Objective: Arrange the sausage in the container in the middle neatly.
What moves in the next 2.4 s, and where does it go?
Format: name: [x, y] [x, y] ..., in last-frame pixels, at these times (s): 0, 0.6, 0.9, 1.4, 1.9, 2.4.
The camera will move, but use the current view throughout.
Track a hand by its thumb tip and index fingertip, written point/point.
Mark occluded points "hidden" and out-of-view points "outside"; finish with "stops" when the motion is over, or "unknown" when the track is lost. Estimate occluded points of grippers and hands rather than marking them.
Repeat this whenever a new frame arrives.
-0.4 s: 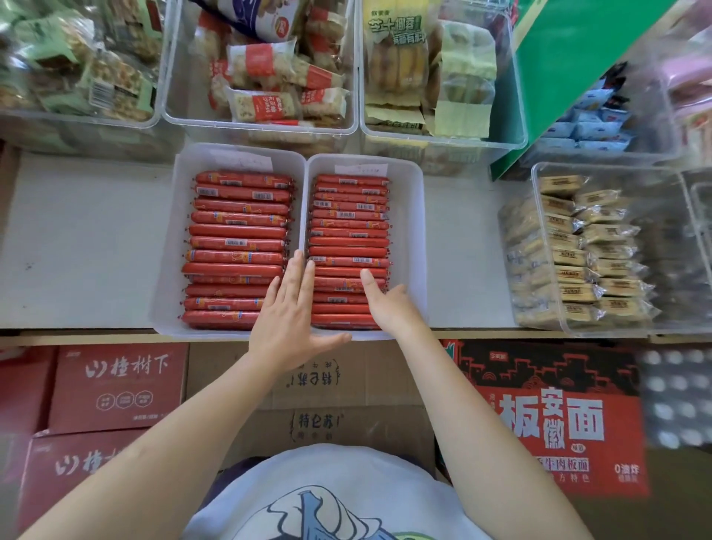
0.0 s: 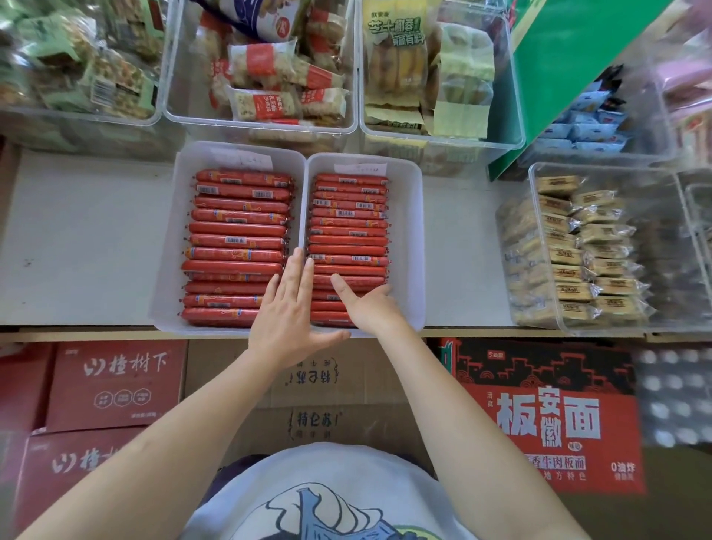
right hand: [335, 272]/[389, 287] [341, 250]/[389, 250] [361, 236]/[401, 234] [337, 215]/[378, 200] [348, 186]/[369, 183] [343, 190]/[375, 183]

